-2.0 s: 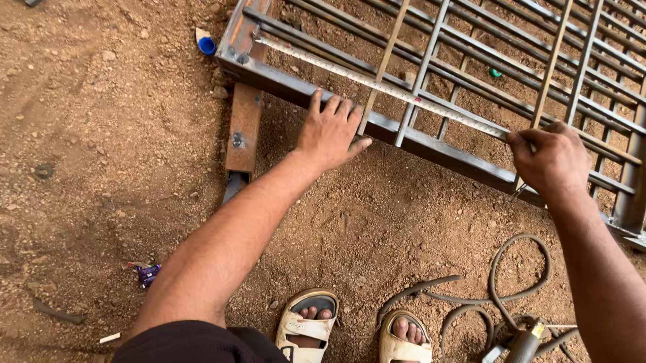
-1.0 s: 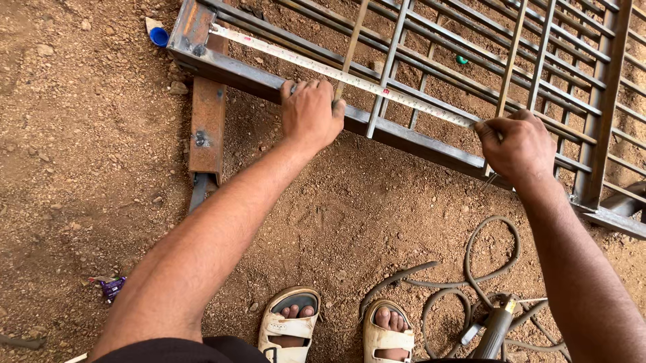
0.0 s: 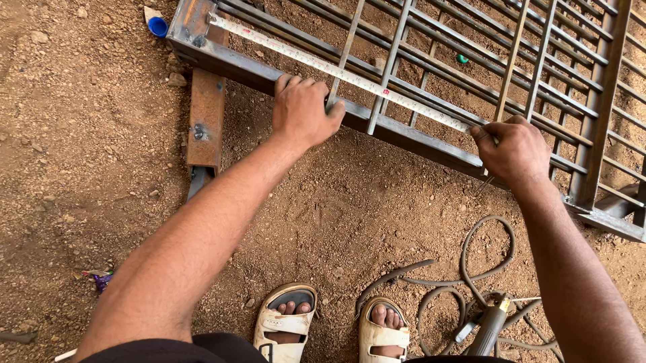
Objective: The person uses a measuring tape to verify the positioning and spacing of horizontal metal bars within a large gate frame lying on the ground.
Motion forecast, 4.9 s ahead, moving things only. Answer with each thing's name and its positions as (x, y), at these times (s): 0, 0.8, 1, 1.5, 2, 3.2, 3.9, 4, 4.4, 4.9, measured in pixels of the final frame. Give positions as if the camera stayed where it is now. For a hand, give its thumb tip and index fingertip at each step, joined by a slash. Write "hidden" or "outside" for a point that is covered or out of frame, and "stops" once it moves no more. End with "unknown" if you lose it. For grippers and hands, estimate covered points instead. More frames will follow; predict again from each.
tape measure: (485, 134) (492, 140) (491, 141) (486, 142) (485, 148) (481, 150) (509, 144) (503, 150) (445, 139) (433, 138)
thin brownish steel rod: (346, 50) (334, 58) (335, 58) (335, 59) (339, 66) (332, 70) (342, 70) stops
thin grey steel rod: (390, 65) (390, 65) (390, 65) (390, 65) (390, 65) (390, 65) (390, 65) (380, 65) (382, 68) (371, 68)
left hand: (341, 105)/(321, 104) (331, 128)/(319, 92) (331, 126)/(319, 93) (331, 126)/(321, 93) (335, 131)/(323, 95) (332, 129)/(320, 96) (355, 140)/(336, 143) (354, 133)/(337, 137) (357, 136)/(347, 139) (341, 127)/(343, 134)
right hand: (470, 135)/(486, 137) (480, 139)/(494, 143) (481, 143)/(494, 145) (474, 144)/(490, 145) (473, 151)/(487, 152) (469, 152)/(485, 150) (501, 145)/(507, 145) (491, 149)/(498, 151) (436, 137)/(445, 139) (424, 140)/(434, 137)

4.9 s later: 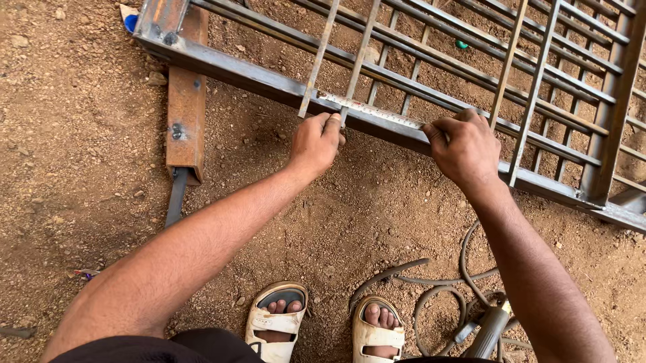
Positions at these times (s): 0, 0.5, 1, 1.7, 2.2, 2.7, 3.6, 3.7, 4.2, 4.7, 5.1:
tape measure: (434, 130) (430, 132) (428, 134) (429, 135) (428, 136) (428, 134) (428, 136) (428, 136) (429, 135) (491, 149) (571, 181)
left hand: (337, 120)/(341, 126) (345, 123)/(344, 129) (345, 125)/(343, 129) (346, 124)/(342, 133) (349, 127)/(345, 131) (350, 126)/(345, 133) (350, 125)/(344, 131) (349, 125)/(344, 131) (349, 124)/(343, 130) (421, 126)/(418, 133) (399, 107)/(404, 121)
right hand: (424, 132)/(436, 129) (419, 134)/(432, 132) (418, 136)/(431, 134) (419, 136)/(433, 134) (419, 136)/(432, 134) (418, 136)/(432, 134) (419, 136)/(432, 135) (418, 137)/(431, 135) (418, 137)/(431, 136) (482, 146)/(492, 148) (540, 174)/(553, 173)

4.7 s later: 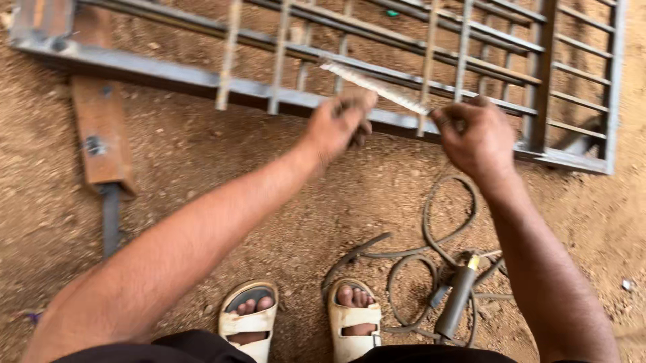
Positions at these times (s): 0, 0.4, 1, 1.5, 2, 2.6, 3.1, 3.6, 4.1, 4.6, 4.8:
tape measure: (444, 119) (525, 141) (511, 138) (510, 141) (461, 134) (300, 47) (306, 44) (310, 51) (298, 46) (302, 45) (303, 42)
left hand: (367, 104)/(369, 112) (346, 87)/(354, 101) (314, 100)/(326, 117) (319, 100)/(328, 123) (490, 147)/(483, 90) (295, 51)/(284, 38) (303, 47)/(292, 36) (309, 55)/(302, 46) (294, 51)/(287, 40) (299, 50)/(291, 38) (300, 45)/(293, 33)
right hand: (435, 117)/(446, 118) (498, 138)/(511, 135) (489, 140)/(498, 133) (486, 141)/(494, 138) (478, 99)/(453, 100) (468, 108)/(455, 120) (454, 112)/(443, 118) (458, 114)/(449, 113) stops

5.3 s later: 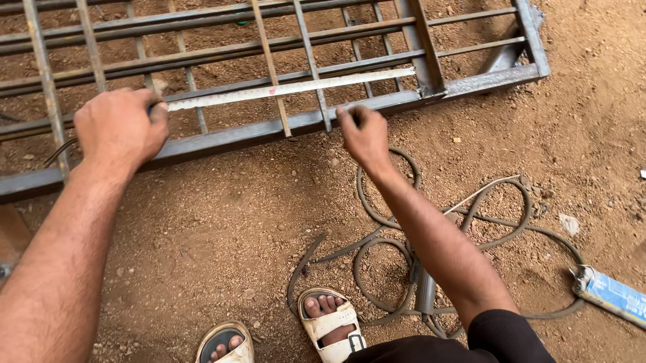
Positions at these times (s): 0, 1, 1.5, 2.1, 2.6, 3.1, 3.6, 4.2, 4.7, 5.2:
tape measure: (153, 108) (161, 108) (161, 110) (160, 112) (159, 113) (152, 112) (335, 105) (390, 93) (386, 97) (384, 97)
thin blue-grey steel rod: (313, 66) (310, 67) (310, 70) (307, 71) (308, 71) (298, 69) stops
left hand: (161, 109)/(156, 102) (164, 107)/(161, 105) (165, 112)/(162, 108) (165, 114)/(163, 108) (164, 115)/(161, 109) (175, 112)/(174, 108) (338, 99)/(336, 99) (298, 133)/(286, 125) (295, 132)/(287, 129) (287, 128)/(283, 129)
right hand: (341, 110)/(339, 119) (321, 127)/(332, 132) (322, 128)/(333, 132) (320, 127)/(329, 132) (319, 129)/(329, 131) (343, 96)/(344, 99) (355, 90)/(330, 87) (377, 99)/(390, 95) (370, 105)/(385, 102) (370, 104)/(384, 99)

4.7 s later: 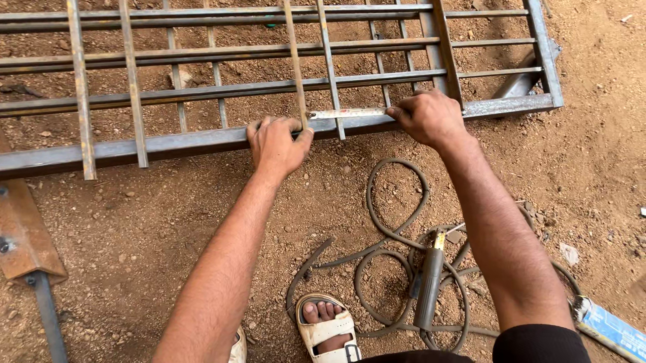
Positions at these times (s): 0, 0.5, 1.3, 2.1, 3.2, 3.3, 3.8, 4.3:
tape measure: (401, 111) (399, 111) (397, 111) (397, 113) (396, 113) (395, 113) (406, 106) (346, 76)
thin rusty steel rod: (297, 65) (293, 68) (293, 73) (293, 73) (294, 72) (293, 71) (291, 68) outside
left hand: (309, 136)/(301, 133) (301, 131)/(296, 132) (307, 134)/(298, 132) (306, 130)/(297, 132) (303, 129)/(297, 131) (303, 129)/(297, 131) (304, 118)/(296, 124) outside/(140, 8)
right hand: (386, 117)/(399, 116) (385, 116)/(399, 113) (384, 117)/(397, 112) (384, 118)/(398, 114) (383, 119)/(399, 116) (382, 118)/(398, 114) (389, 107)/(402, 106) (335, 81)/(350, 74)

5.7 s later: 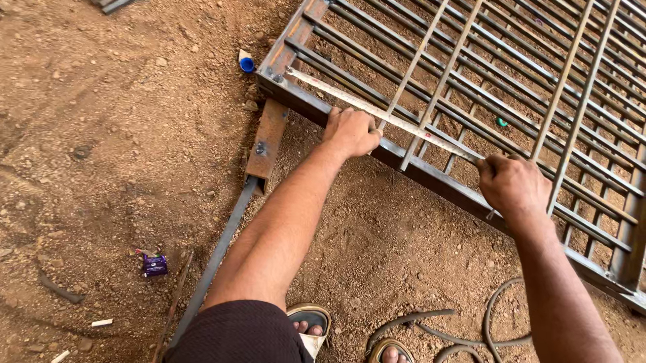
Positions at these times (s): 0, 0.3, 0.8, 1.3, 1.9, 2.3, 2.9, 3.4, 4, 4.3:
tape measure: (489, 164) (487, 168) (488, 170) (484, 170) (483, 171) (482, 171) (616, 127) outside (486, 86) (497, 78)
thin brownish steel rod: (414, 66) (411, 79) (411, 83) (410, 86) (413, 83) (417, 81) outside stops
left hand: (375, 139)/(373, 140) (377, 137)/(374, 142) (383, 139)/(375, 143) (388, 139)/(377, 142) (389, 146)/(376, 145) (387, 148)/(376, 146) (404, 130)/(386, 127) (431, 115)/(423, 109) (487, 73)/(480, 44) (504, 93)/(492, 35)
right hand: (477, 164)/(486, 172) (476, 166)/(487, 178) (474, 168)/(486, 179) (471, 169)/(483, 180) (471, 169)/(483, 182) (471, 170)/(485, 183) (602, 129)/(612, 142) (638, 115)/(627, 127) (512, 47)/(491, 55) (520, 43)/(502, 50)

